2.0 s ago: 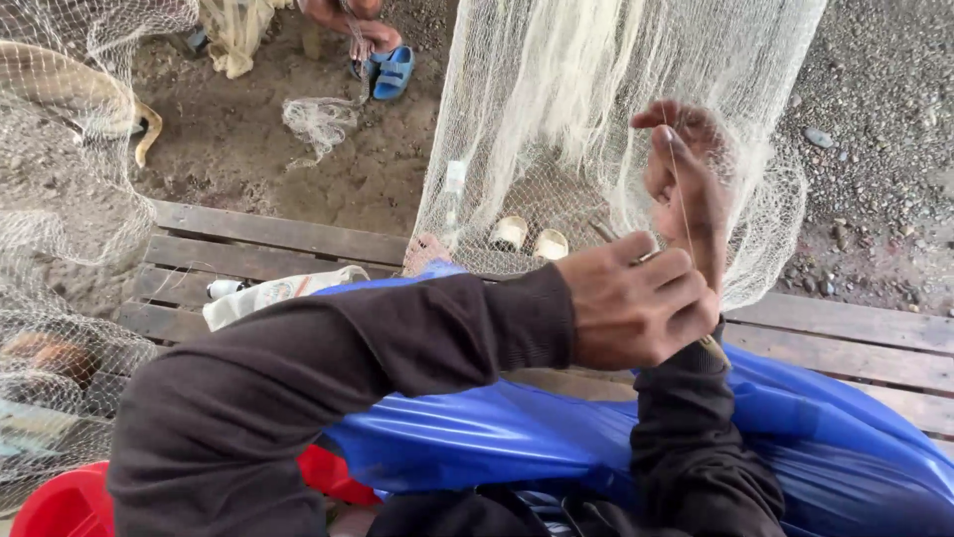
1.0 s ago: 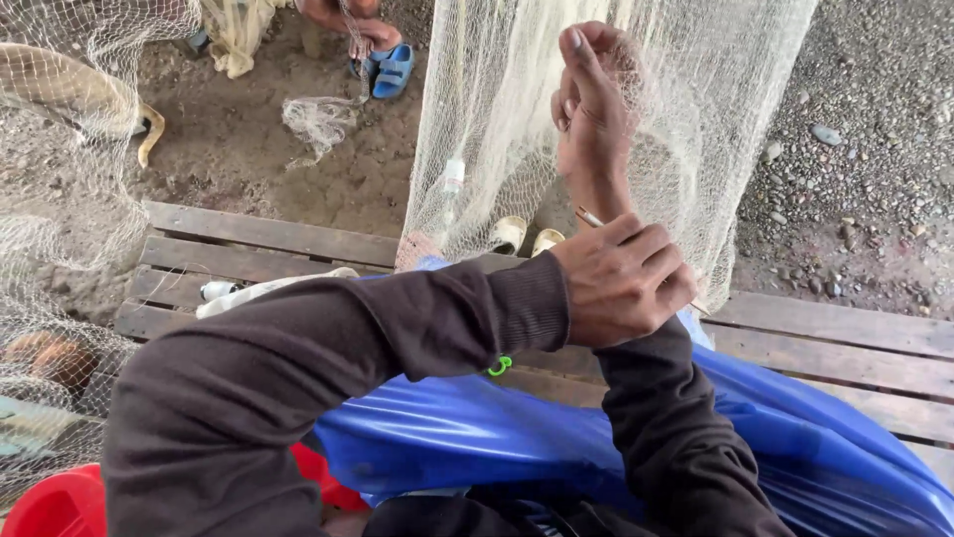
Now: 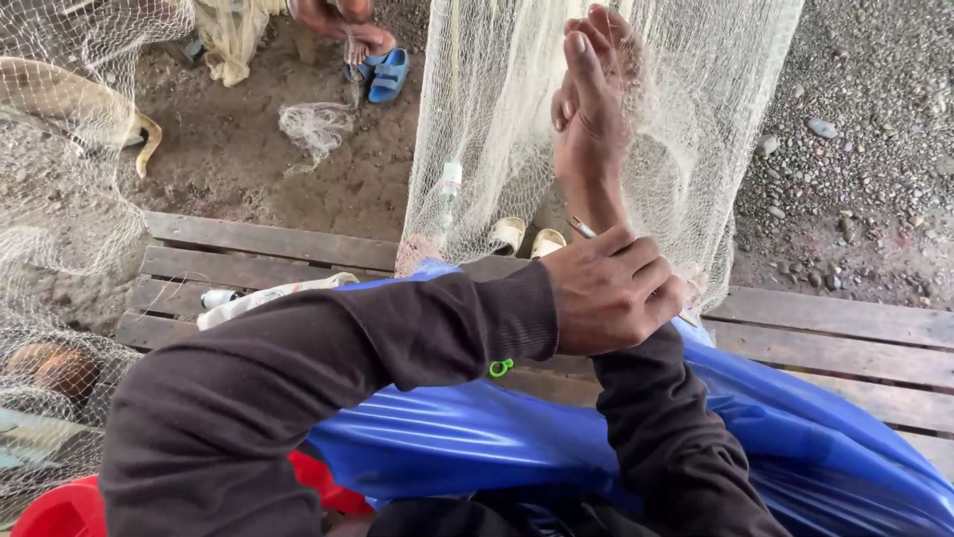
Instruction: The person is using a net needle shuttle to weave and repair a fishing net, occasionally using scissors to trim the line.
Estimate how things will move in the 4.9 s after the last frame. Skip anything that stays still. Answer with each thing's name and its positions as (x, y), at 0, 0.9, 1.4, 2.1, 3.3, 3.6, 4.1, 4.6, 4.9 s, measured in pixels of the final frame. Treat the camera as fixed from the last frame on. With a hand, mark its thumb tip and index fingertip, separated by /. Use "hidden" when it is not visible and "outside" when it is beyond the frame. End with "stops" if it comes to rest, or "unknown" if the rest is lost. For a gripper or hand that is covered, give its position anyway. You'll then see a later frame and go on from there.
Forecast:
wooden net needle shuttle: (632, 270) (617, 281) (584, 282) (559, 79) (524, 207) (574, 273) (627, 335) (618, 330) (618, 324)
white fishing net: (596, 134) (594, 138) (601, 142) (626, 141) (604, 137) (597, 135) (573, 137) (551, 137) (544, 137)
left hand: (665, 293)/(667, 281) (653, 306)/(656, 296) (609, 351)/(596, 305) (560, 72)/(544, 82) (586, 226)/(623, 247) (641, 309)/(665, 317) (675, 368)/(691, 394) (676, 372)/(673, 398) (675, 367)/(665, 391)
right hand: (576, 46)/(588, 12) (598, 69)/(589, 73) (651, 95)/(590, 93) (646, 101)/(591, 101) (579, 91)/(563, 93) (553, 97)/(544, 89) (563, 101)/(564, 97) (566, 100)/(563, 96) (558, 107)/(559, 102)

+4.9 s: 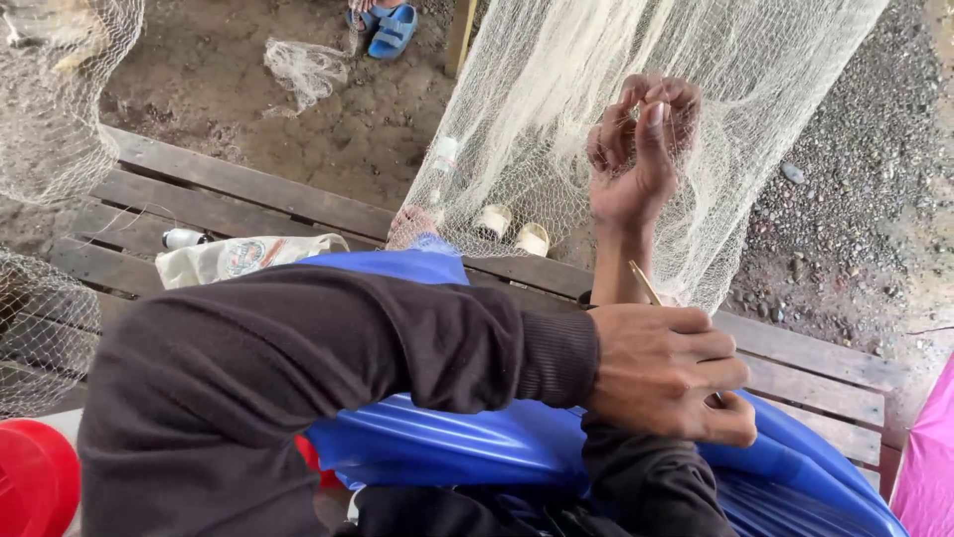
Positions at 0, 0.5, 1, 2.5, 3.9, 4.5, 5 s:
wooden net needle shuttle: (678, 337) (690, 332) (680, 334) (708, 333) (704, 333) (714, 338) (768, 349)
left hand: (735, 388)/(721, 410) (762, 400)/(735, 409) (730, 382)/(710, 394) (765, 393)/(749, 397) (756, 383)/(741, 391) (767, 397)/(754, 404) (829, 434)/(820, 437)
right hand: (652, 106)/(650, 101) (656, 113)/(649, 109) (650, 119)/(652, 109) (680, 86)/(640, 103) (645, 105)/(639, 96) (684, 101)/(679, 90) (706, 91)/(695, 81)

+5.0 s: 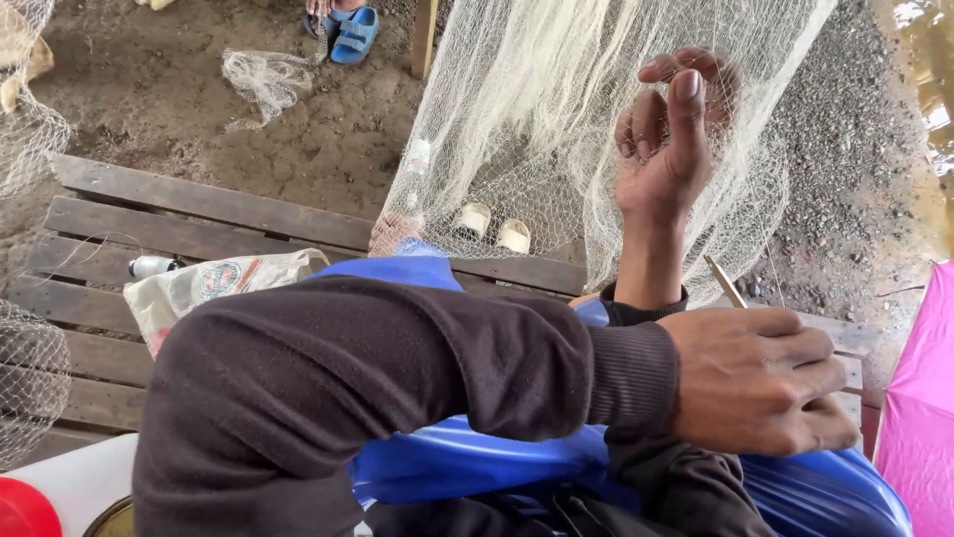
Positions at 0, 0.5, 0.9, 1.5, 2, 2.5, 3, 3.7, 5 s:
wooden net needle shuttle: (760, 334) (739, 332) (698, 333) (700, 334) (696, 331) (696, 331) (688, 332) (672, 326) (623, 309)
left hand: (826, 413)/(818, 416) (797, 401)/(793, 406) (749, 387)/(736, 392) (758, 385)/(745, 395) (748, 382)/(736, 392) (745, 387)/(732, 393) (736, 387)/(719, 391) (709, 384)/(692, 381) (667, 372)/(642, 364)
right hand: (682, 83)/(669, 74) (635, 92)/(621, 95) (615, 95)/(610, 96) (620, 74)/(605, 80) (627, 87)/(629, 82) (641, 95)/(634, 95) (654, 96)/(651, 97) (651, 105)/(647, 102) (645, 113)/(636, 106)

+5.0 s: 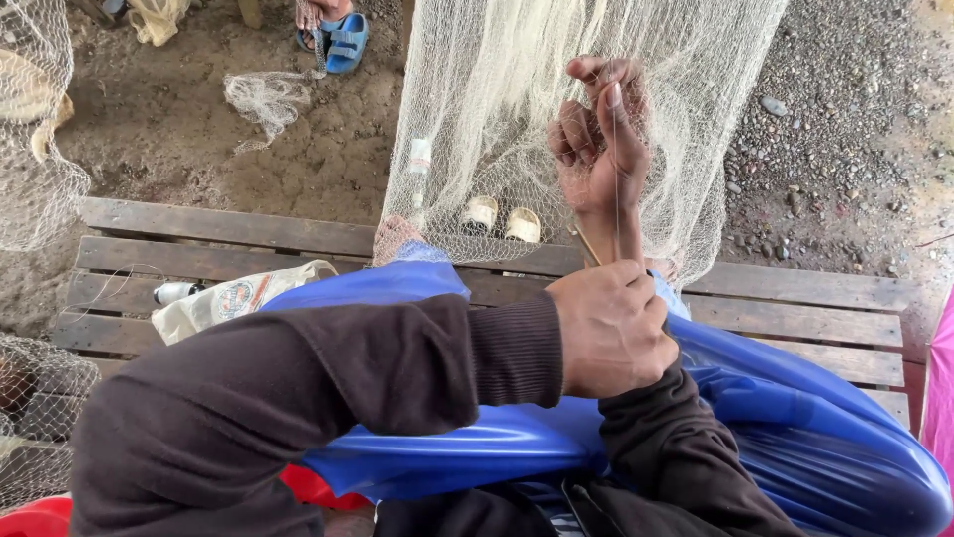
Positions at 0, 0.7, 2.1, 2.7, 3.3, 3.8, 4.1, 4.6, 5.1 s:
wooden net needle shuttle: (614, 291) (591, 287) (650, 306) (539, 260) (437, 154) (467, 225) (481, 222) (473, 169) (501, 168)
white fishing net: (577, 128) (551, 134) (567, 155) (569, 165) (571, 165) (568, 161) (569, 161) (584, 162) (596, 158)
left hand: (663, 351)/(639, 345) (640, 345)/(625, 343) (689, 408)/(674, 390) (592, 329)/(574, 329) (471, 200)/(496, 214) (494, 283)/(528, 287) (511, 270)/(536, 277) (516, 196)/(531, 201) (471, 182)/(474, 169)
right hand: (608, 89)/(600, 84) (580, 61)/(581, 61) (673, 110)/(662, 98) (680, 96)/(666, 87) (676, 104)/(673, 95) (676, 103)/(673, 74) (668, 95)/(663, 61) (658, 97)/(649, 87) (656, 89)/(639, 84)

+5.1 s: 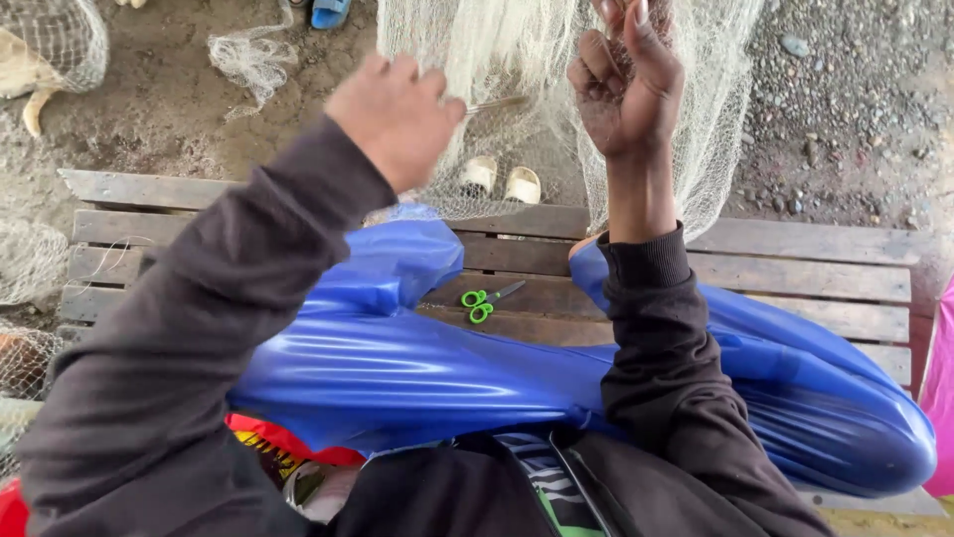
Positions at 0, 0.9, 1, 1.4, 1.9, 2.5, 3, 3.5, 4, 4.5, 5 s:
wooden net needle shuttle: (465, 112) (480, 136) (480, 136) (480, 136) (480, 136) (480, 136) (480, 136) (480, 136) (480, 136) hidden hidden
green-handled scissors: (490, 298) (515, 289) (516, 293) (510, 293) (501, 316) (503, 293) (535, 288) (532, 338) (497, 351) (534, 102) (553, 49)
white fishing net: (566, 97) (590, 78) (589, 75) (578, 73) (552, 75) (576, 72) (568, 76) (575, 70) (576, 62) (572, 56) (576, 64)
left hand: (442, 130)/(447, 118) (499, 295)/(504, 291) (504, 297)/(503, 301) (495, 293)/(497, 293) (493, 304)/(499, 308) (486, 282)/(498, 283) (531, 309)/(532, 299) (527, 337)/(515, 346) (473, 347)/(500, 345) (529, 163)/(560, 111) (532, 97)/(561, 84)
right hand: (627, 14)/(610, 9) (637, 12)/outside (633, 10)/outside outside outside outside outside outside outside outside outside

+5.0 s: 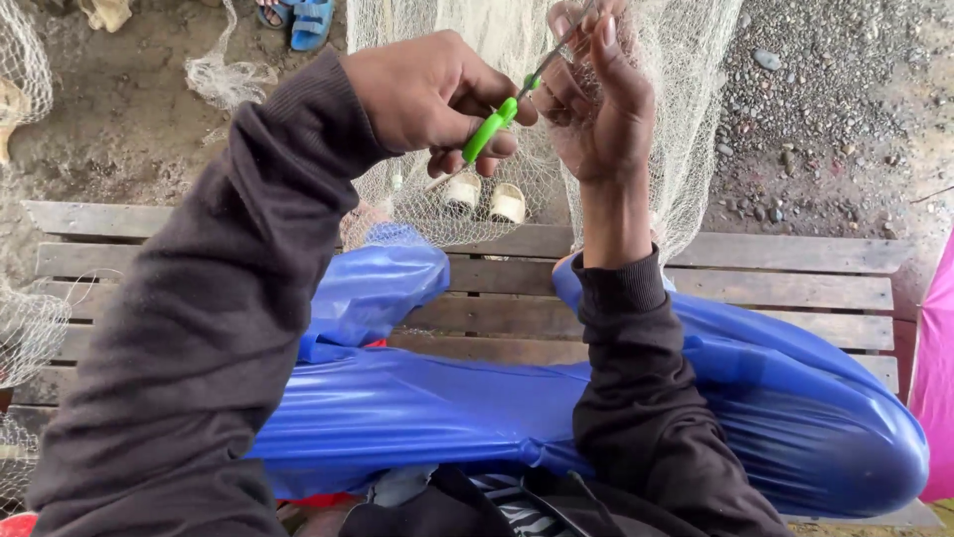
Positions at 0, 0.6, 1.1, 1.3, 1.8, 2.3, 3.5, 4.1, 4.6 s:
green-handled scissors: (520, 95) (526, 85) (527, 94) (518, 103) (535, 123) (542, 114) (546, 107) (492, 314) (494, 328)
white fishing net: (544, 112) (550, 108) (551, 109) (548, 112) (549, 107) (554, 109) (562, 106) (555, 110) (552, 101)
left hand: (500, 145)/(531, 128) (514, 140)/(537, 136) (510, 147)/(538, 136) (506, 155)/(545, 140) (534, 168)/(563, 149) (534, 159)/(563, 133) (531, 153)/(568, 125) (474, 298)/(481, 294) (522, 270)/(522, 278)
right hand: (593, 30)/(588, 38) (588, 24)/(575, 20) (586, 29)/(568, 24) (591, 24)/(562, 22) (595, 20)/(561, 17) (608, 23)/(539, 15) (606, 21)/(543, 17) (600, 2)/(574, 13) outside

